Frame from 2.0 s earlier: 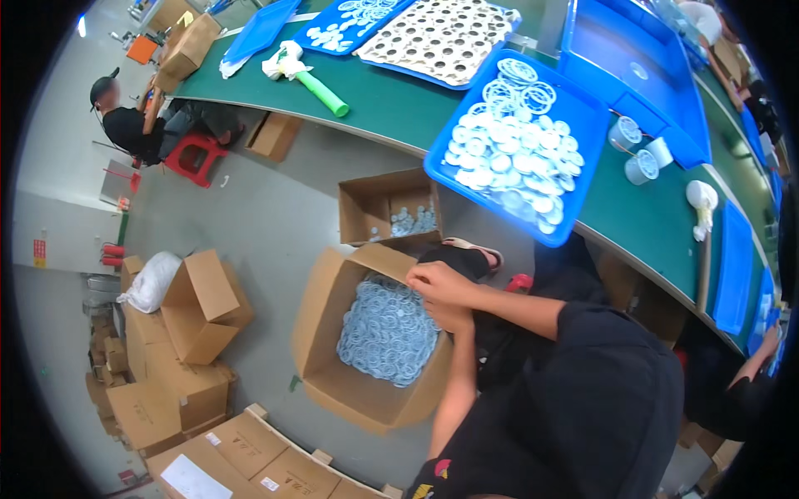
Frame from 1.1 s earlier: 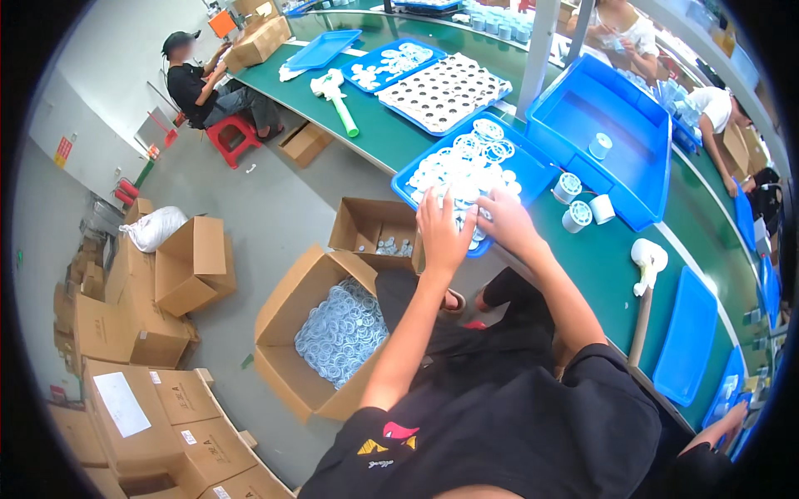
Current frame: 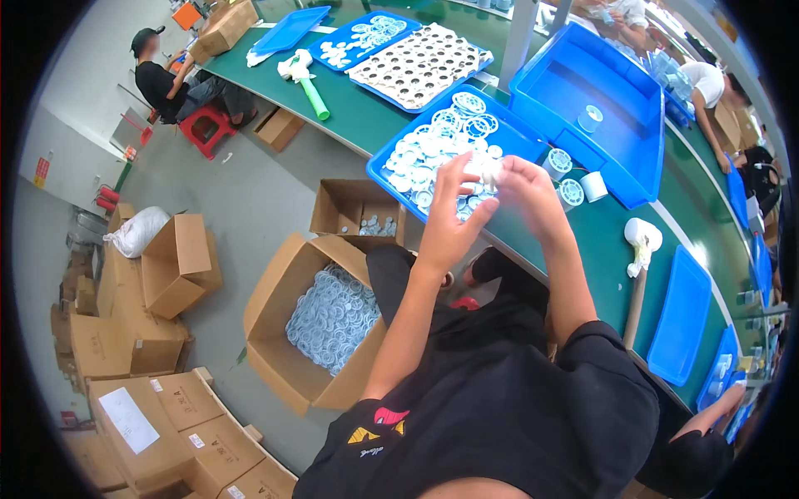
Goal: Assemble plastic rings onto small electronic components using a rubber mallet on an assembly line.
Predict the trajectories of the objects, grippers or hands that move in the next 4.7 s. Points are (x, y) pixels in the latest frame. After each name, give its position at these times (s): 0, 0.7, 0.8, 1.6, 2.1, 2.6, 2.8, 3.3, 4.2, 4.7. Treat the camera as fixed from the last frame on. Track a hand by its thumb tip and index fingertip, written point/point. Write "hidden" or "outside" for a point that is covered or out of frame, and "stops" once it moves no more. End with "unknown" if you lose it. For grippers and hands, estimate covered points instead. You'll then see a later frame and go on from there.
small white component with round metal center: (488, 170) (455, 139) (435, 129) hidden hidden hidden hidden hidden hidden hidden
left hand: (492, 196)/(474, 155) (430, 130)/(448, 118) (416, 120)/(428, 113) (376, 82)/(374, 88) (388, 89)/(375, 83) (384, 95)/(369, 93) (392, 93)/(376, 90) (379, 80)/(360, 87) (357, 332)/(359, 342) (368, 331)/(364, 336)
right hand: (498, 172)/(495, 177) (535, 231)/(534, 229) (527, 231)/(527, 231) (528, 229)/(527, 232) (527, 231)/(526, 234) (528, 228)/(527, 230) (528, 228)/(528, 230) (531, 224)/(530, 226) (382, 326)/(377, 312) (343, 317)/(355, 294)

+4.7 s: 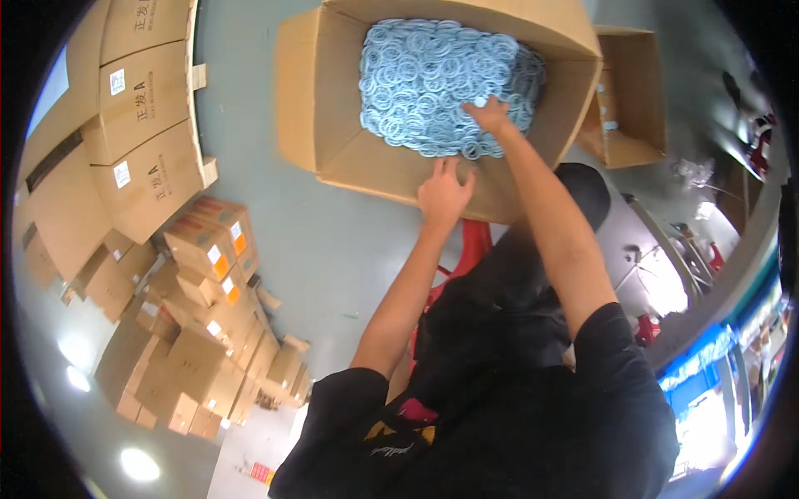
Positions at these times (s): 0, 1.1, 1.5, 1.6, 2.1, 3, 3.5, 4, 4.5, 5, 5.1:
bunch of light blue plastic rings: hidden (427, 99) (426, 96) (456, 93) (462, 104) (463, 105) (534, 78) (629, 76) hidden (742, 364) (739, 364)
left hand: (469, 174)/(455, 164) (377, 60)/(355, 63) (388, 65)/(366, 65) (423, 62)/(399, 61) (454, 69)/(439, 73) (452, 65)/(444, 63) (565, 31)/(513, 8) unknown
right hand: (457, 104)/(491, 97) (495, 70)/(492, 94) (478, 66)/(473, 88) (500, 70)/(497, 91) (478, 74)/(452, 85) (497, 75)/(458, 66) (584, 63)/(547, 25) (700, 84)/(681, 23) unknown

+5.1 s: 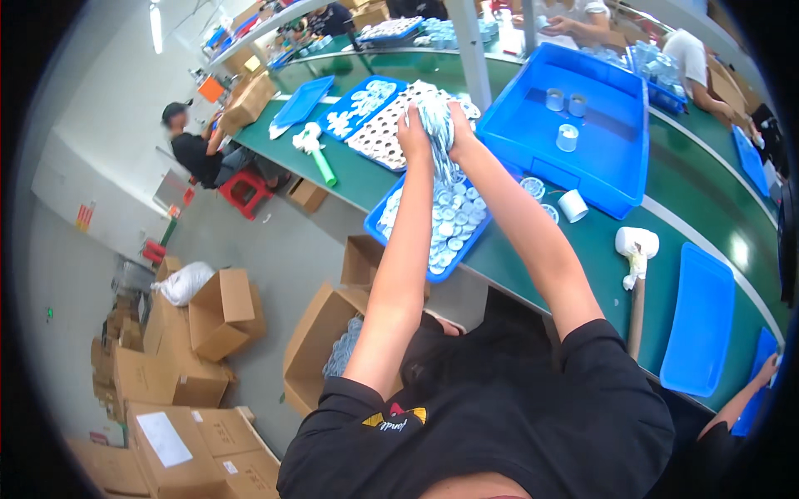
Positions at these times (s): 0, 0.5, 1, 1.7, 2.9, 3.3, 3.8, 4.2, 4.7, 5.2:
bunch of light blue plastic rings: (436, 125) (465, 160) (466, 173) (470, 180) (474, 178) (470, 184) (471, 185) (484, 193) (483, 189) (484, 176)
left hand: (407, 103)/(413, 107) (436, 122)/(436, 126) (437, 136)/(430, 137) (447, 137)/(435, 139) (479, 130)/(481, 128) (484, 142)/(483, 139) (477, 143)/(470, 135) (505, 170)/(501, 161) (524, 186)/(526, 173) (514, 236)/(534, 220)
right hand: (449, 99)/(420, 102) (467, 117)/(465, 134) (455, 141)/(471, 146) (470, 150)/(463, 146) (488, 162)/(482, 153) (480, 190)/(479, 165) (505, 182)/(496, 168) (536, 183)/(530, 168) (570, 225)/(575, 212) (561, 271)/(569, 265)

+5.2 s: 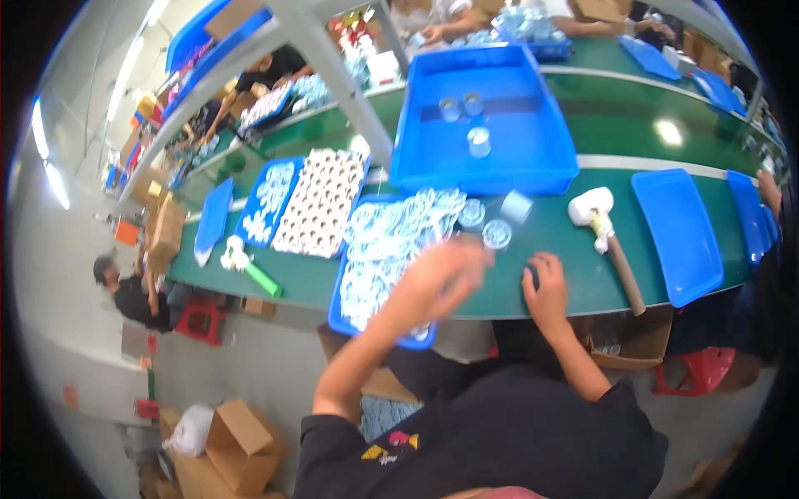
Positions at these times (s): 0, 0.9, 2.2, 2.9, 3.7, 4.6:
pale blue cylindrical component with wire: (497, 235) (497, 235) (497, 235) (501, 267) stops
left hand: (473, 282)/(485, 257) (510, 372)/(511, 360) (510, 262)/(478, 234) (515, 277)/(488, 250) (507, 282)/(482, 254) (508, 283)/(488, 257)
right hand: (528, 272)/(532, 262) (628, 291)/(577, 283) (516, 214)/(507, 190) (429, 303)/(420, 297) (471, 250)/(476, 244) (553, 253)/(557, 244)

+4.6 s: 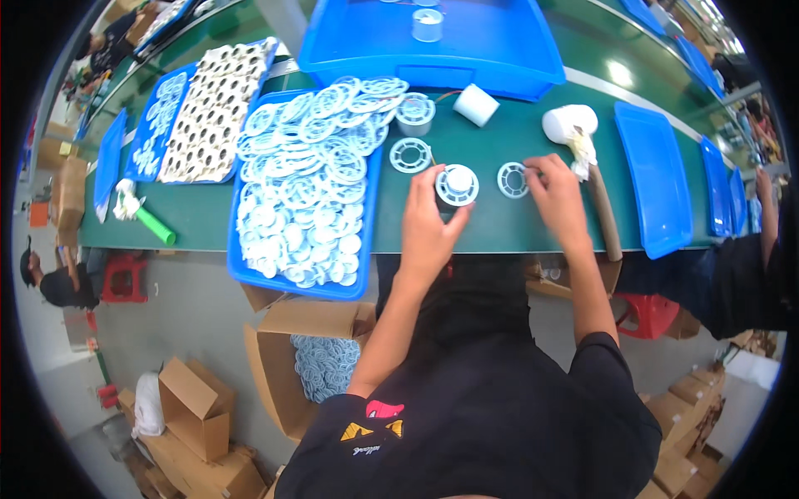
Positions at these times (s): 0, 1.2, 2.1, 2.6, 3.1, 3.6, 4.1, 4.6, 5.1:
pale blue cylindrical component with wire: (456, 187) (493, 191) (515, 186) (532, 182) (528, 177) (533, 183) (536, 178) (542, 180) (543, 182)
white-headed mallet with wooden handle: (589, 168) (589, 168) (589, 168) (594, 207) (597, 198) (619, 213) (606, 201) (603, 173) (595, 172)
small round pale plastic cap: (458, 180) (493, 189) (515, 185) (534, 180) (531, 173) (537, 181) (539, 176) (544, 177) (545, 178)
light blue spoked plastic ring: (513, 180) (493, 189) (514, 185) (534, 180) (531, 173) (537, 181) (539, 176) (544, 177) (545, 178)
left hand: (468, 205)/(443, 169) (490, 212)/(476, 171) (527, 202)/(501, 161) (546, 205)/(526, 160) (543, 197)/(509, 144) (544, 200)/(514, 145) (546, 199)/(516, 142) (543, 194)/(526, 141) (504, 141)/(466, 114)
right hand: (526, 173)/(531, 162) (489, 212)/(499, 170) (585, 152)/(606, 142) (571, 201)/(581, 183) (581, 208)/(586, 195) (595, 217)/(600, 202) (591, 209)/(597, 189) (598, 191)/(594, 162) (593, 173)/(603, 155)

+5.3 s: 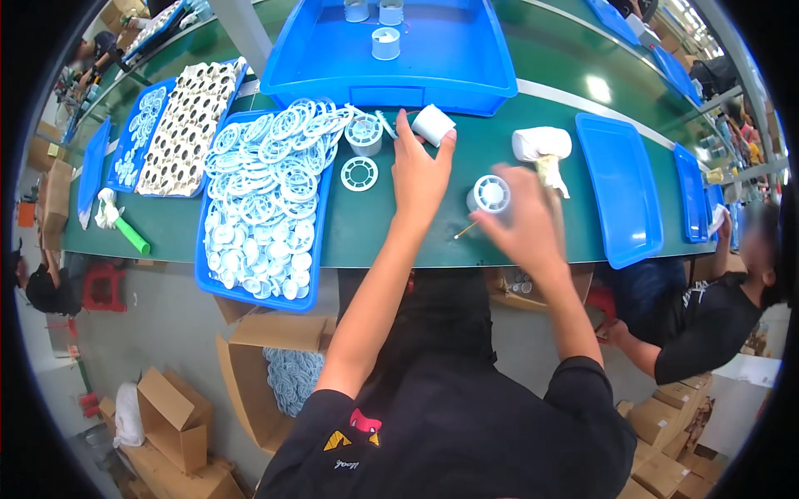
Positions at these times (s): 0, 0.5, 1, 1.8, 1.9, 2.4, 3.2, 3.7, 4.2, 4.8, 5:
pale blue cylindrical component with wire: (489, 196) (623, 194) (610, 203) (610, 203) hidden hidden hidden hidden hidden hidden hidden
pale blue cylindrical component with wire: (433, 125) (472, 150) (444, 178) (440, 189) (441, 193) (447, 194) (445, 206) (453, 209) (398, 224) (401, 210) (426, 200)
light blue spoked plastic ring: (492, 193) (625, 192) (618, 201) hidden hidden hidden hidden hidden hidden hidden hidden
light blue spoked plastic ring: (360, 173) (360, 173) (360, 173) (360, 173) (360, 173) (360, 173) (360, 173) (360, 173) (360, 173) (479, 187) (476, 188)
small round pale plastic cap: hidden hidden hidden hidden hidden (496, 188) (450, 204) (453, 205) (403, 221) (400, 213) (431, 198)
left hand: (451, 134)/(401, 115) (467, 179)/(464, 147) (452, 202)/(444, 174) (445, 199)/(447, 182) (445, 197)/(446, 184) (429, 177)/(424, 174) (433, 183)/(427, 180) (457, 226)/(449, 182) (418, 237)/(392, 201) (424, 221)/(391, 189) (442, 215)/(415, 180)
right hand: (479, 212)/(500, 169) (613, 188)/(633, 188) (301, 272)/(293, 263) (304, 283)/(297, 275) (301, 286)/(292, 277) (504, 191)/(510, 189) (458, 220)/(455, 200) (457, 217)/(457, 202) (413, 185)/(392, 172) (491, 180)/(491, 170) (479, 210)/(481, 183)

